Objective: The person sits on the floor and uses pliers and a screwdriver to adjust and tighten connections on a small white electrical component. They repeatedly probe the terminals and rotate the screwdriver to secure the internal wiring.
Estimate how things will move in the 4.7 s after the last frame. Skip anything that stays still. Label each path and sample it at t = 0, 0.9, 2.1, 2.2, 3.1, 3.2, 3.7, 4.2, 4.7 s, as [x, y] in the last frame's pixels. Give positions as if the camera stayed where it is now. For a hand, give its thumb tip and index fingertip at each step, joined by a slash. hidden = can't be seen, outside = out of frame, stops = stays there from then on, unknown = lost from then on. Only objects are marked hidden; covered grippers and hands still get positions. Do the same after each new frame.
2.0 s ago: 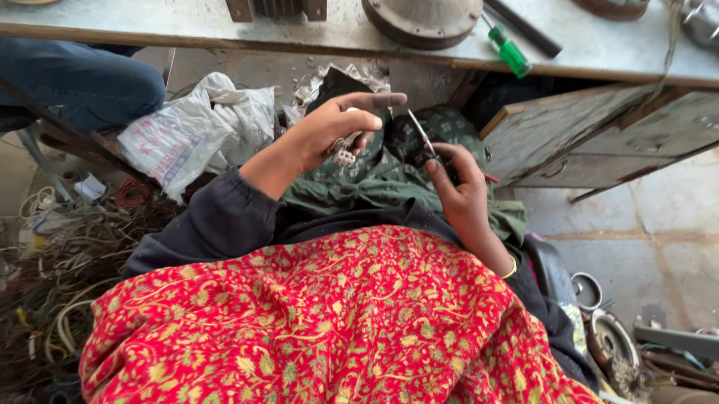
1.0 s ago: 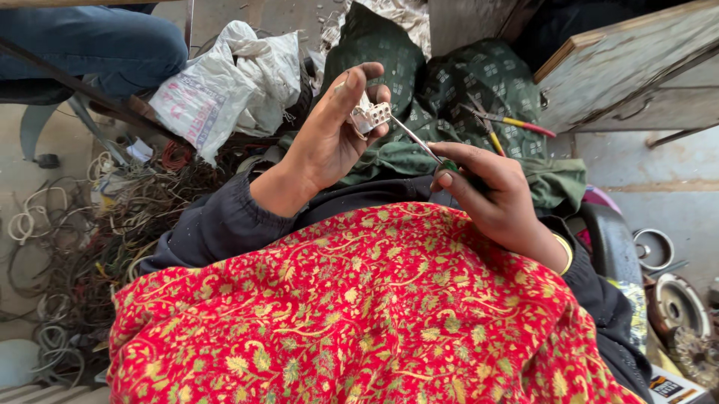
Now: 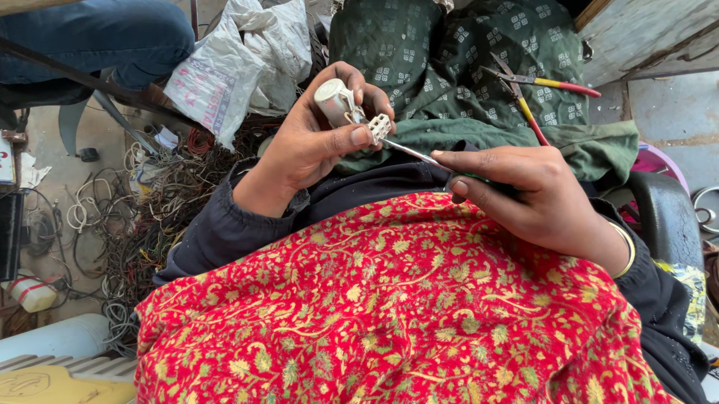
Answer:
white capacitor with terminal block: [349, 111] [342, 111] [376, 144] [382, 144] [392, 151] stops
green-handled screwdriver: [452, 168] [469, 150] [511, 125] [519, 125] [509, 152] [504, 157] [520, 162] [513, 157] [508, 152]
left hand: [363, 133]/[356, 97] [373, 133]/[350, 99] [380, 144]/[382, 134] [386, 147]/[387, 134] [400, 160]/[400, 142] [398, 162]/[401, 143] [391, 162]/[399, 144] stops
right hand: [457, 189]/[441, 156] [475, 167]/[521, 138] [525, 140]/[573, 62] [515, 144]/[587, 67] [526, 164]/[627, 85] [510, 171]/[623, 101] [526, 165]/[659, 123] [513, 165]/[623, 126] [517, 165]/[617, 113]

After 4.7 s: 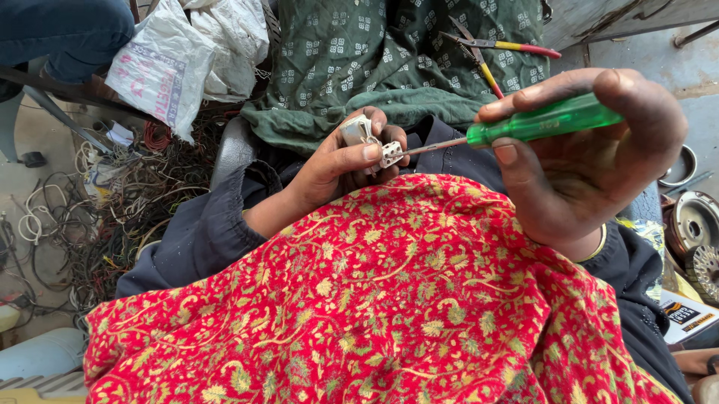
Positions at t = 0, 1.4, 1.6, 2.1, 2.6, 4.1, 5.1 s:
white capacitor with terminal block: [368, 139] [364, 136] [364, 136] [379, 136] [384, 138] [359, 147] [399, 135]
green-handled screwdriver: [498, 132] [489, 140] [481, 140] [501, 140] [502, 136] [484, 141] [521, 114]
left hand: [371, 149]/[378, 130] [371, 146]/[374, 126] [372, 145]/[374, 126] [389, 149]/[394, 129] [395, 150]/[395, 146] [360, 152]/[375, 134] [416, 138]/[422, 134]
right hand: [506, 145]/[615, 83] [486, 150]/[616, 79] [490, 151]/[608, 77] [531, 151]/[616, 105] [545, 126]/[591, 95] [522, 153]/[549, 108] [568, 106]/[634, 64]

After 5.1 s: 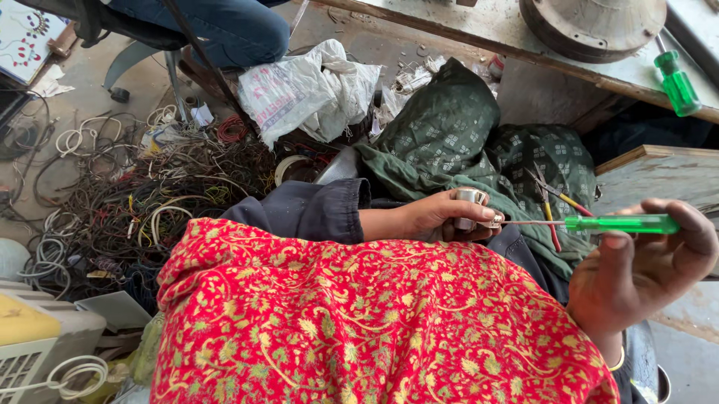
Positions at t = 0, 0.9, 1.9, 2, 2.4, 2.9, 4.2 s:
white capacitor with terminal block: [473, 205] [465, 203] [459, 198] [459, 197] [458, 197] [461, 198] [454, 203]
green-handled screwdriver: [586, 223] [571, 225] [572, 227] [571, 225] [568, 222] [580, 230] [576, 231]
left hand: [488, 213]/[490, 214] [474, 209]/[474, 203] [466, 201]/[469, 194] [465, 199]/[468, 194] [464, 199]/[467, 193] [466, 202]/[470, 195] [453, 203]/[463, 195]
right hand: [625, 230]/[676, 221] [582, 228]/[667, 220] [584, 236]/[688, 233] [585, 233]/[686, 227] [591, 228]/[656, 222] [605, 226]/[662, 224] [588, 231]/[665, 222]

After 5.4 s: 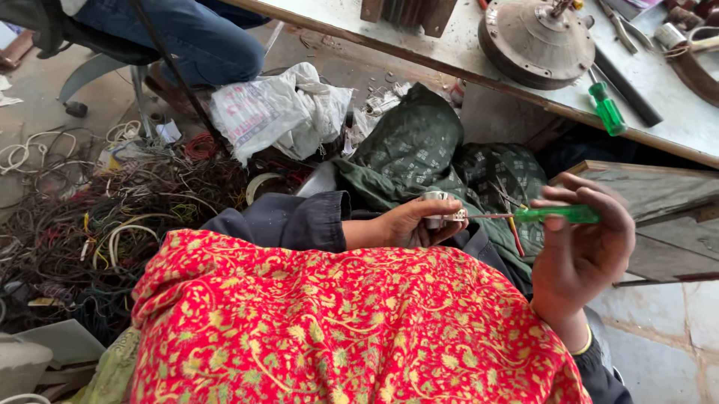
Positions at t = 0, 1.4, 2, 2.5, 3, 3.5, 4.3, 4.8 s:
white capacitor with terminal block: [440, 206] [388, 198] [391, 202] [389, 204] [385, 205] [392, 197] [399, 206] [401, 207]
green-handled screwdriver: [530, 214] [534, 219] [517, 217] [500, 214] [491, 213] [512, 216] stops
left hand: [454, 203]/[455, 210] [392, 189]/[395, 196] [393, 195]/[395, 198] [392, 197]/[405, 198] [387, 198]/[395, 200] [394, 190]/[401, 193] [400, 198]/[407, 200] [402, 194]/[408, 201]
right hand: [559, 218]/[594, 202] [512, 224]/[572, 195] [493, 225]/[560, 197] [472, 220]/[539, 185] [464, 217]/[529, 184] [485, 219]/[559, 183] [494, 227]/[570, 187] [490, 225]/[576, 193]

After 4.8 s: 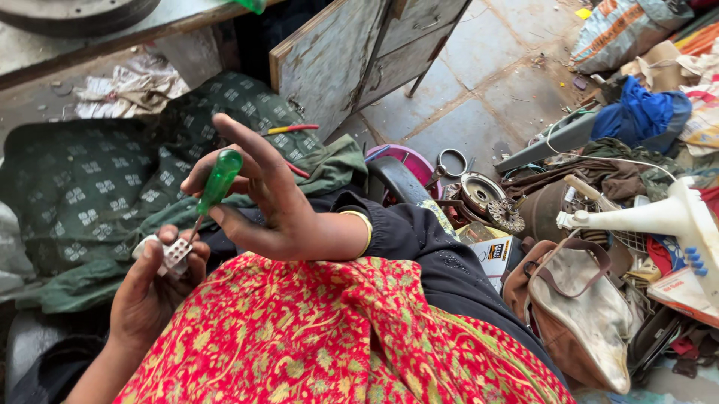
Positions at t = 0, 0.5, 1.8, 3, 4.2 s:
white capacitor with terminal block: [165, 254] [164, 254] [162, 257] [167, 256] [189, 245]
green-handled screwdriver: [211, 195] [204, 196] [207, 208] [219, 208] [258, 203]
left hand: [149, 245]/[168, 241] [145, 241]/[165, 239] [147, 246]/[164, 240] [150, 250]/[180, 227] [189, 240]/[199, 224]
right hand: [216, 215]/[228, 128] [207, 221]/[210, 130] [203, 223]/[193, 153] [231, 223]/[212, 157] [249, 202]/[288, 164]

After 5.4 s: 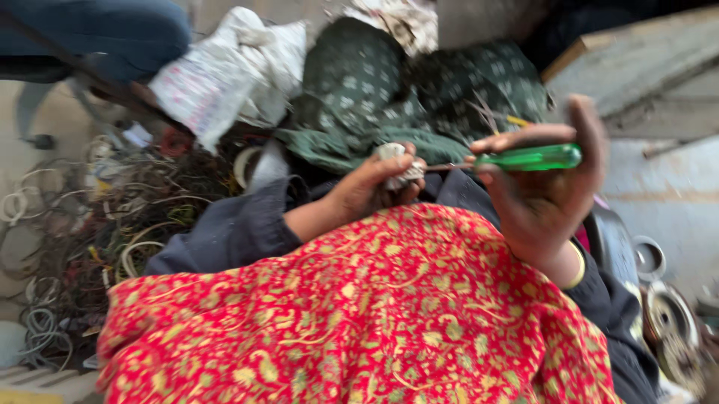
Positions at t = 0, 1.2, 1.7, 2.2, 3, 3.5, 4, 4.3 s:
green-handled screwdriver: [497, 163] [490, 157] [499, 156] [493, 162] [501, 181] [503, 180] [498, 180] [477, 189]
left hand: [404, 157]/[411, 151] [415, 148]/[415, 167] [416, 149]/[414, 162] [413, 155]/[416, 161] [409, 165]/[416, 160] [409, 163]/[415, 159] [409, 159]/[415, 156] [404, 154]/[411, 156]
right hand: [486, 167]/[589, 118] [491, 165]/[547, 112] [498, 159]/[571, 127] [510, 168]/[581, 130] [507, 178]/[595, 164] [511, 182]/[602, 164] [503, 182]/[588, 170] [482, 201]/[528, 193]

